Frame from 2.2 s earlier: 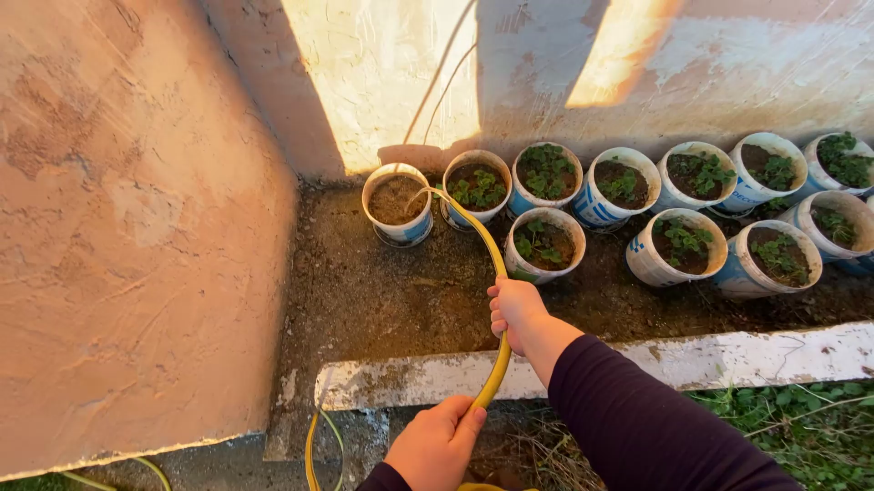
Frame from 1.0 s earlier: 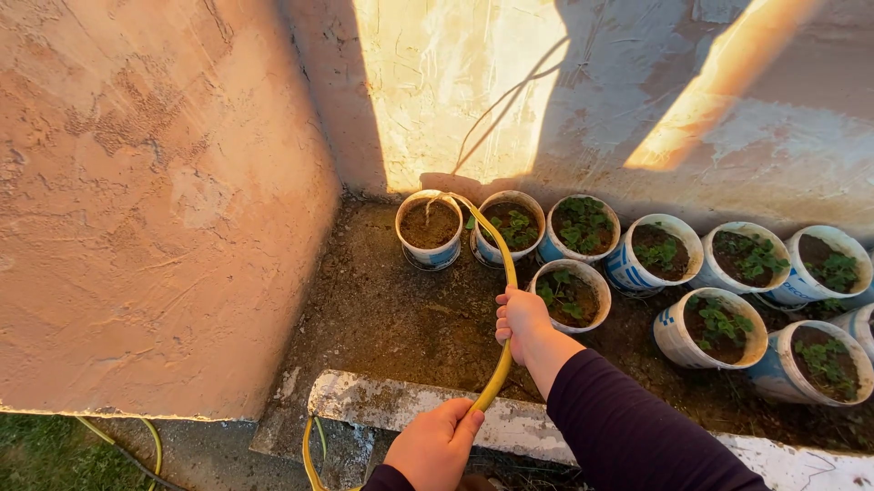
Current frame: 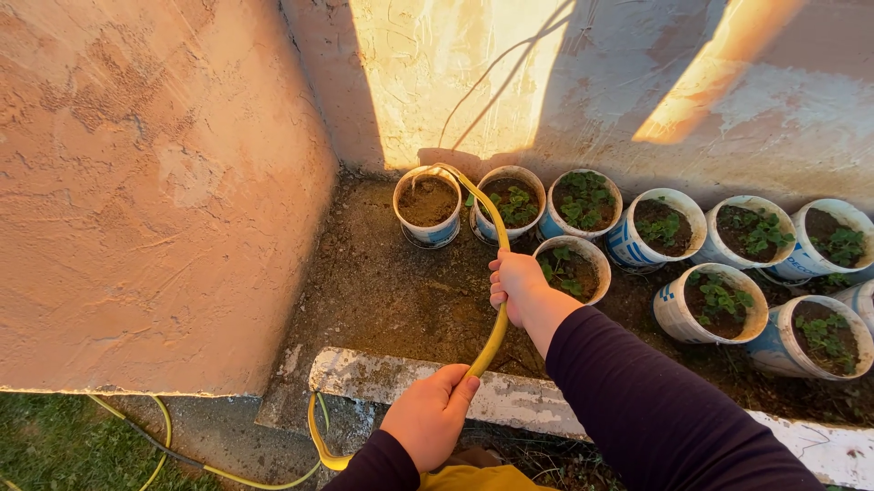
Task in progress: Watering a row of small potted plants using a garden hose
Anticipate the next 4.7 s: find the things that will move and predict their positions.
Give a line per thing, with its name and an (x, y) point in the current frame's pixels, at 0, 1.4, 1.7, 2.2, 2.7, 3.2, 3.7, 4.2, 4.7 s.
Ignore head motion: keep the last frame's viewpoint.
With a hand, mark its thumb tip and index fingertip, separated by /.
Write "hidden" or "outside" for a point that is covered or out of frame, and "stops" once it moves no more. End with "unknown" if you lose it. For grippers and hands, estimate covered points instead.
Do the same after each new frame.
yellow garden hose: (498, 329) (508, 337) (509, 338) (511, 345) (545, 333) (549, 324) (571, 317) (581, 334) (581, 346)
left hand: (475, 378)/(470, 396) (479, 383)/(481, 392) (480, 385)/(481, 394) (484, 390)/(482, 405) (512, 374)/(506, 390) (519, 359)/(517, 371) (539, 347)/(537, 360) (548, 363)/(543, 380) (551, 375)/(542, 392)
right hand: (504, 253)/(493, 266) (517, 263)/(504, 275) (519, 264)/(507, 276) (525, 271)/(513, 283) (568, 264)/(554, 273) (579, 254)/(563, 263) (604, 249)/(589, 257) (612, 271)/(598, 278) (612, 284)/(599, 292)

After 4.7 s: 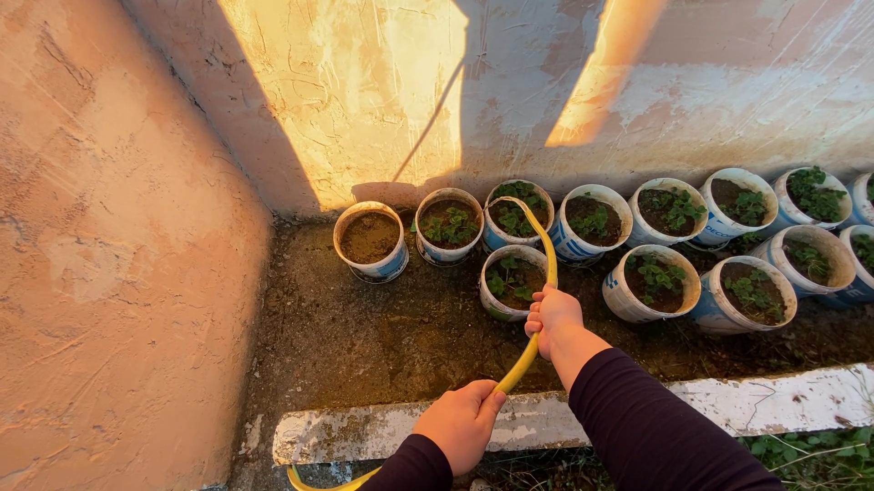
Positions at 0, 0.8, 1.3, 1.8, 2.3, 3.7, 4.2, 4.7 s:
yellow garden hose: (529, 355) (521, 368) (506, 372) (497, 372) (507, 377) (526, 341) (533, 340) (538, 341)
left hand: (502, 393)/(498, 411) (494, 407)/(486, 431) (480, 414)/(477, 434) (471, 416)/(470, 434) (481, 419)/(475, 439) (500, 380)/(501, 397) (509, 379)/(509, 393) (517, 381)/(516, 391)
right hand: (548, 286)/(537, 297) (538, 302)/(527, 314) (520, 305)/(512, 317) (510, 305)/(499, 316) (522, 311)/(512, 321) (543, 277)/(533, 288) stops

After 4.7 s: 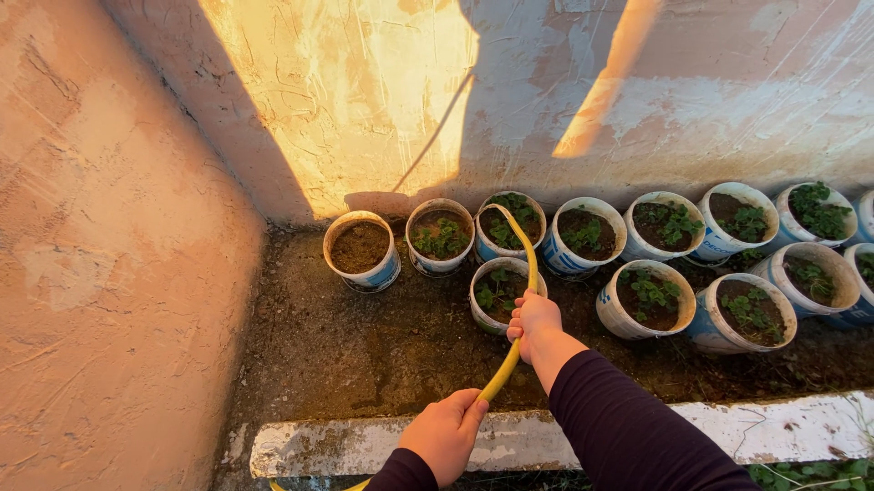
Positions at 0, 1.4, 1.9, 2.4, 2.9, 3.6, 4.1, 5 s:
yellow garden hose: (512, 359) (546, 414) (638, 408) (785, 410) (763, 408) (716, 411) (704, 404) (693, 397)
left hand: (484, 401)/(486, 410) (434, 478)/outside unknown
right hand: (529, 291)/(519, 303) (597, 325)/(577, 330) (665, 311)/(648, 319) (750, 276)/(735, 290) (737, 288)/(723, 297) (717, 302)/(702, 312) (707, 293)/(693, 306) (693, 296)/(681, 308)

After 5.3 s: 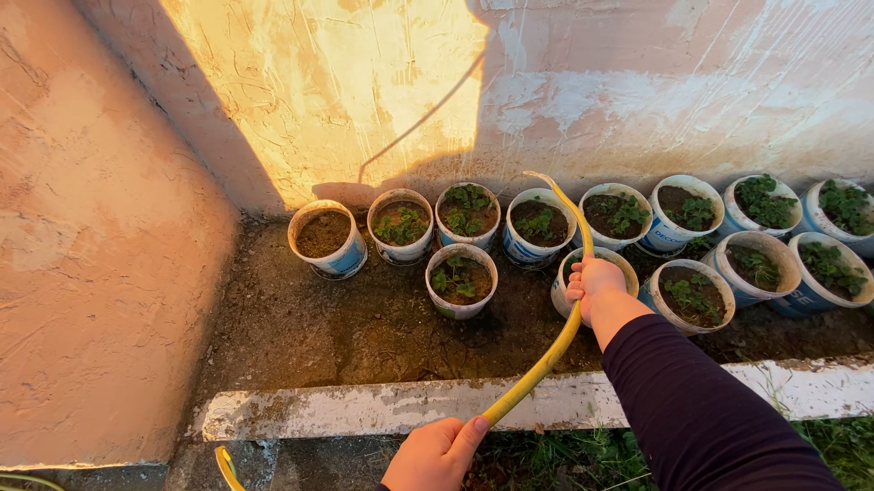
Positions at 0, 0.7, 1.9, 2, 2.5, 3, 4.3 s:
yellow garden hose: (564, 341) (522, 322) (539, 338) (542, 342) (550, 353) (546, 383) (548, 396)
left hand: (482, 414)/(459, 458) (454, 408)/(433, 450) (465, 416)/(445, 459) (466, 420)/(450, 463) (473, 430)/(456, 475) (469, 448)/(441, 490) (465, 460)/outside
right hand: (589, 257)/(577, 267) (539, 238)/(528, 250) (559, 261)/(550, 270) (566, 267)/(555, 274) (573, 277)/(562, 286) (562, 312)/(554, 323) (559, 330)/(553, 340)

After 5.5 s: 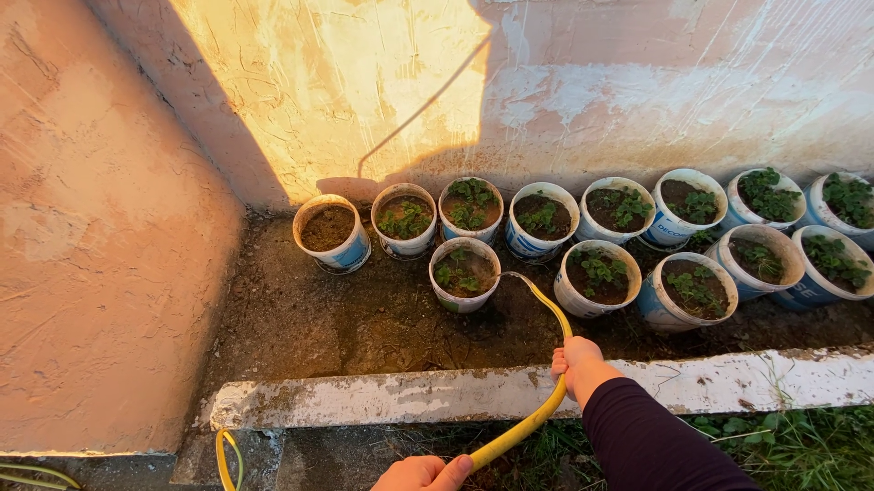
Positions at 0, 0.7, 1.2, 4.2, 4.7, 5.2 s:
right hand: (569, 339)/(560, 349) (564, 327)/(559, 338) (566, 327)/(559, 337) (547, 351)/(547, 361) stops

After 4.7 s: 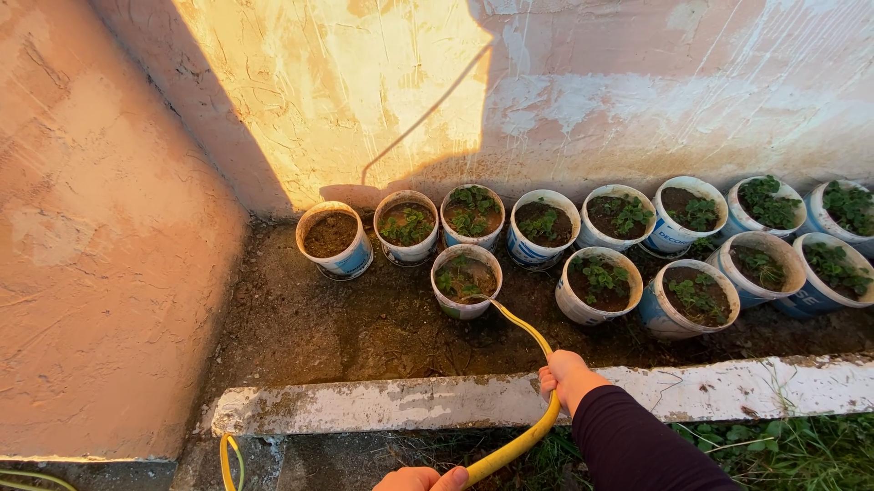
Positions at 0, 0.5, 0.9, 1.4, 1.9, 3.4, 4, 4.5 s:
yellow garden hose: (552, 412) (551, 412) (549, 409) (562, 419) (606, 402) (607, 382) (609, 375) (612, 369)
right hand: (550, 357)/(551, 367) (549, 354)/(550, 364) (548, 352)/(547, 361) (565, 360)/(563, 371) (633, 333)/(617, 341) (634, 312)/(623, 320) (639, 307)/(625, 316) (642, 300)/(628, 309)

